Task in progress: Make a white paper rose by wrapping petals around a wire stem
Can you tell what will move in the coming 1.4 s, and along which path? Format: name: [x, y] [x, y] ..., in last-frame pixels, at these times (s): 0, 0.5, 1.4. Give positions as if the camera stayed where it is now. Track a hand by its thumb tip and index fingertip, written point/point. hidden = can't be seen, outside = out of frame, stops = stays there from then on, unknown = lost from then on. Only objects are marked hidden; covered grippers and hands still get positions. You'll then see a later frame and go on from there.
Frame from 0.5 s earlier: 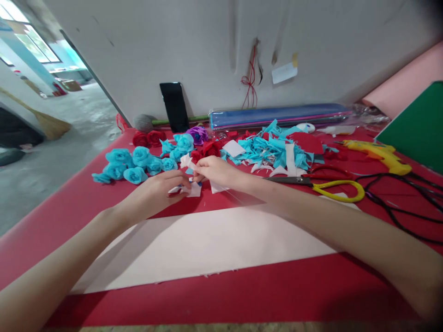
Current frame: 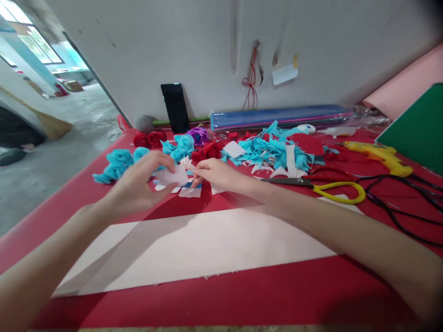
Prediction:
white paper rose on wire stem: [188, 165] [181, 129] hidden
white paper petal: [173, 175] [142, 134] hidden
left hand: [176, 178]/[175, 168] [136, 135]/[126, 116] unknown
right hand: [186, 172]/[187, 173] [188, 144]/[182, 160] unknown

